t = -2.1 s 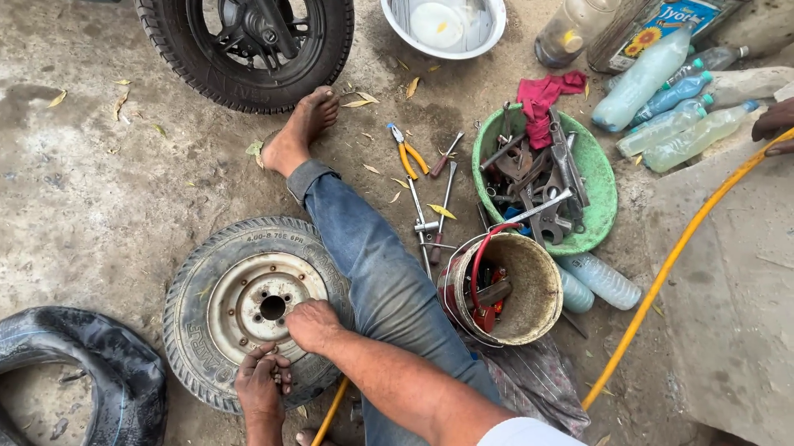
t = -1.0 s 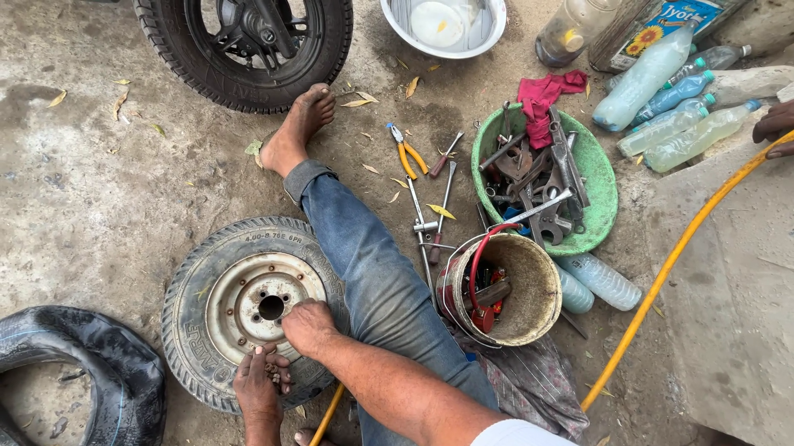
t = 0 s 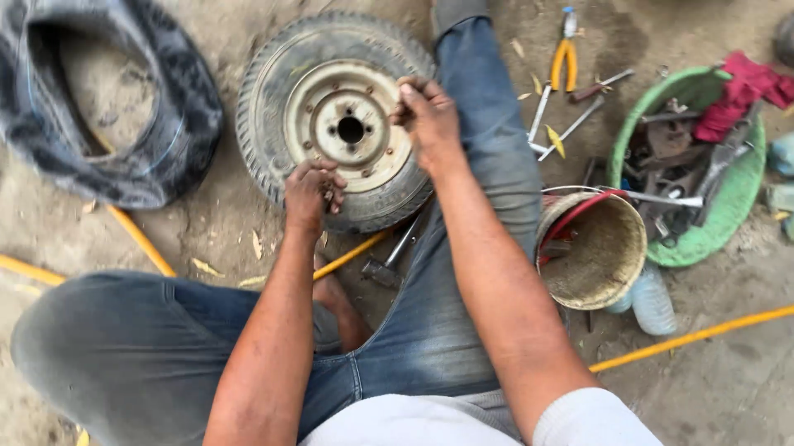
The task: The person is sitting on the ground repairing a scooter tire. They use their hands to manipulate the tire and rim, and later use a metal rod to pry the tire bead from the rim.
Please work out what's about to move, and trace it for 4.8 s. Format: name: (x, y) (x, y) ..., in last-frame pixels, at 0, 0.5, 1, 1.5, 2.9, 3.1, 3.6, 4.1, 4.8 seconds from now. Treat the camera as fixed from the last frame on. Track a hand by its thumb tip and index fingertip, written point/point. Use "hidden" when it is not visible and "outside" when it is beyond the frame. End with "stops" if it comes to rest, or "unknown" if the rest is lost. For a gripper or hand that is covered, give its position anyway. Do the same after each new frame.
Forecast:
small tire on a cream metal rim: (344, 124) (349, 133) (342, 129) (342, 131) (329, 121) (331, 119) (332, 117) (326, 119) (341, 134)
handful of small metal nuts: (329, 193) (339, 197) (369, 165) hidden hidden hidden hidden hidden (344, 158)
left hand: (321, 176)/(331, 171) (341, 173)/(341, 173) (373, 148)/(370, 145) (381, 160)/(381, 158) (370, 150)/(371, 143) (370, 148)/(372, 143) (371, 151)/(368, 144) (369, 153)/(373, 146) (349, 149)/(355, 152)
right hand: (395, 96)/(397, 88) (400, 152)/(398, 153) (405, 119)/(407, 121) (400, 155)/(414, 157) (391, 150)/(394, 145) (389, 152)/(395, 147) (386, 148)/(397, 143) (381, 150)/(398, 144) (372, 127)/(365, 116)

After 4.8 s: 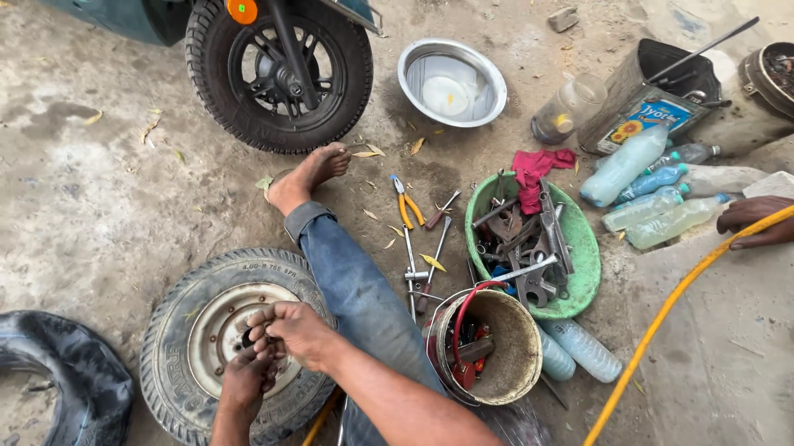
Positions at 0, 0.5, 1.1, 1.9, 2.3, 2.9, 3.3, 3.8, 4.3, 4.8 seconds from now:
small tire on a cream metal rim: (242, 347) (247, 360) (258, 352) (246, 353) (245, 339) (246, 354) (243, 369) (246, 365) (240, 358) (246, 348)
left hand: (267, 351)/(275, 350) (266, 353)/(270, 345) (277, 349)/(272, 344) (278, 333)/(273, 329) (281, 328)/(279, 320) (278, 340)/(279, 321) (291, 340)/(285, 332) (289, 340)/(284, 334) (289, 333)/(281, 325) (291, 331)/(283, 319)
right hand: (268, 327)/(258, 322) (278, 324)/(274, 323) (294, 319)/(304, 314) (288, 326)/(289, 320) (296, 332)/(302, 325) (277, 340)/(283, 333) (288, 339)/(290, 334) (300, 321)/(293, 319) (299, 319)/(293, 314) (293, 314)/(287, 314)

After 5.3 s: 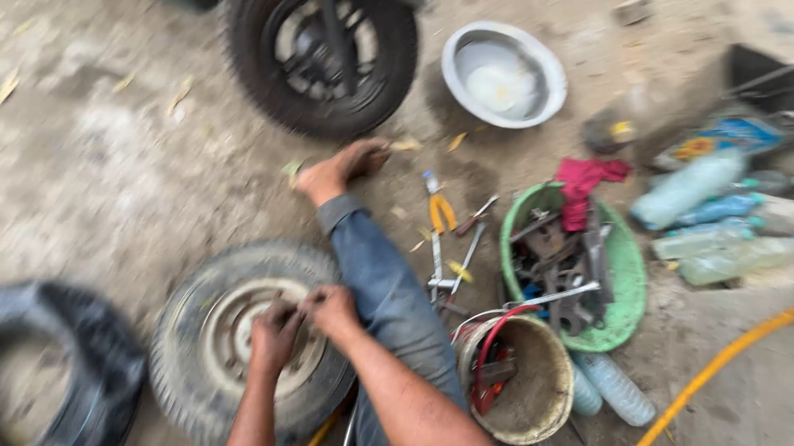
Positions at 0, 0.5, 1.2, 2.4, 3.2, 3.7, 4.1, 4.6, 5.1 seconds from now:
small tire on a cream metal rim: (254, 339) (264, 354) (262, 327) (266, 347) (265, 338) (265, 345) (265, 343) (272, 351) (252, 351)
left hand: (303, 310)/(297, 305) (279, 308)/(272, 309) (284, 311)/(287, 294) (270, 313)/(262, 307) (289, 311)/(277, 310) (288, 313)/(277, 311) (289, 313)/(278, 313) (244, 330)/(241, 328) (189, 368)/(204, 383)
right hand: (307, 297)/(313, 299) (310, 300)/(310, 302) (304, 319)/(301, 289) (314, 313)/(310, 294) (299, 297)/(303, 274) (301, 298)/(302, 276) (301, 299)/(303, 278) (308, 277)/(315, 267) (269, 321)/(258, 320)

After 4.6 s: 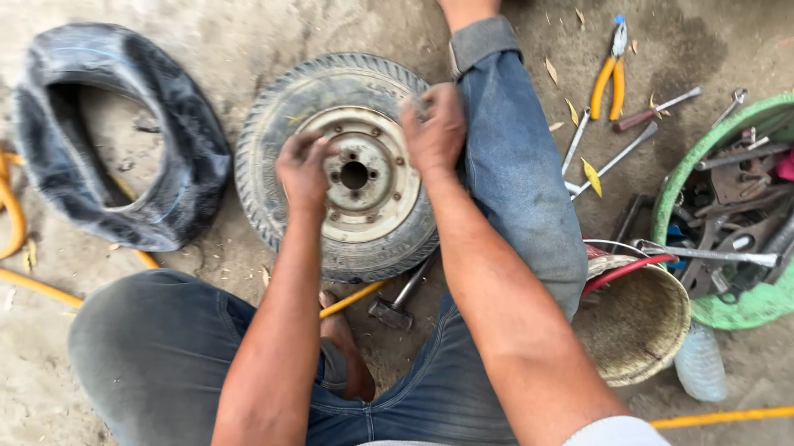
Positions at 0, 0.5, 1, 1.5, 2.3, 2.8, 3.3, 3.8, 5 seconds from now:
small tire on a cream metal rim: (347, 171) (327, 163) (330, 167) (333, 166) (338, 161) (329, 175) (357, 189) (350, 170) (353, 187)
left hand: (323, 135)/(320, 131) (259, 154)/(273, 176) (261, 151)/(277, 178) (260, 146)/(279, 179) (252, 146)/(281, 178) (256, 150)/(284, 175) (279, 156)/(305, 185) (269, 160)/(294, 188) (284, 162)/(304, 186)
right hand: (414, 100)/(426, 90) (352, 135)/(341, 130) (314, 145)/(308, 139) (303, 148)/(307, 145) (301, 153)/(302, 145) (278, 213)/(265, 192) (307, 200)/(305, 190) (325, 149)/(329, 143) (318, 167)/(325, 155)

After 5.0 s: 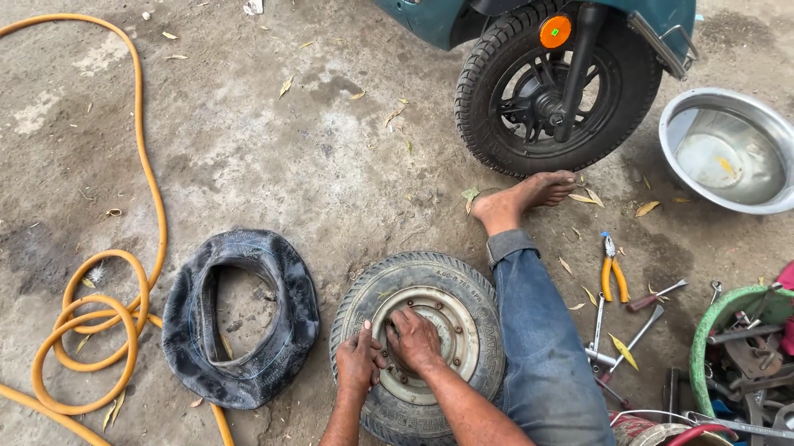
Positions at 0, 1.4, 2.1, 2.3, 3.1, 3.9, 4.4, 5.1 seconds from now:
small tire on a cream metal rim: (419, 347) (492, 334) (495, 338) (461, 303) (398, 293) (407, 305) (522, 286) (571, 285)
left hand: (368, 322)/(379, 345) (370, 317)/(378, 339) (368, 312)/(378, 336) (368, 300)/(379, 317) (361, 307)/(373, 333) (352, 307)/(372, 329) (366, 303)/(384, 327) (374, 306)/(386, 326)
right hand: (390, 330)/(397, 319) (395, 326)/(402, 314) (404, 316)/(408, 306) (422, 300)/(425, 302) (405, 298)/(412, 294) (403, 313)/(407, 309) (418, 288)/(425, 288) (414, 293)/(426, 289)

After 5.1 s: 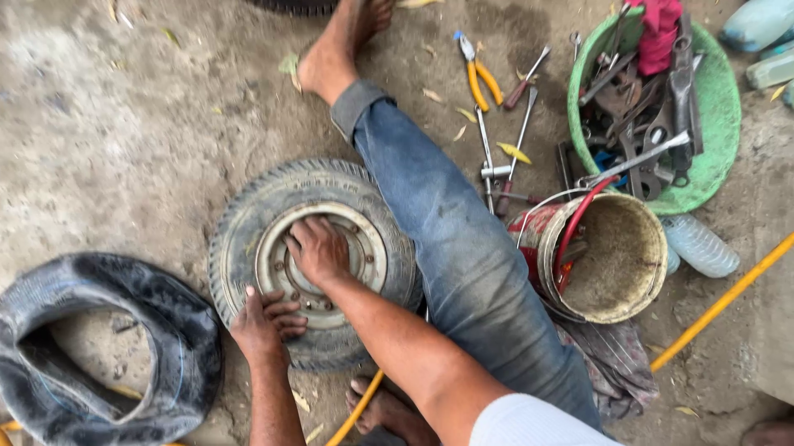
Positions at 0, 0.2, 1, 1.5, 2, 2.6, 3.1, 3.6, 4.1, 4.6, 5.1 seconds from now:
small tire on a cream metal rim: (316, 264) (315, 268) (311, 258) (311, 275) (332, 290) (338, 297) stops
left hand: (250, 289)/(280, 295) (246, 288)/(277, 294) (247, 285)/(273, 293) (249, 281)/(268, 288) (309, 322)/(313, 318) (403, 387)/(397, 394) (418, 389)/(410, 391) (411, 398)/(401, 394) (414, 390)/(408, 387) (416, 386)/(402, 376) (388, 372)/(373, 364)
right hand: (288, 241)/(298, 230) (284, 242)/(295, 229) (283, 239)/(293, 231) (313, 224)/(330, 229) outside outside outside outside outside outside outside

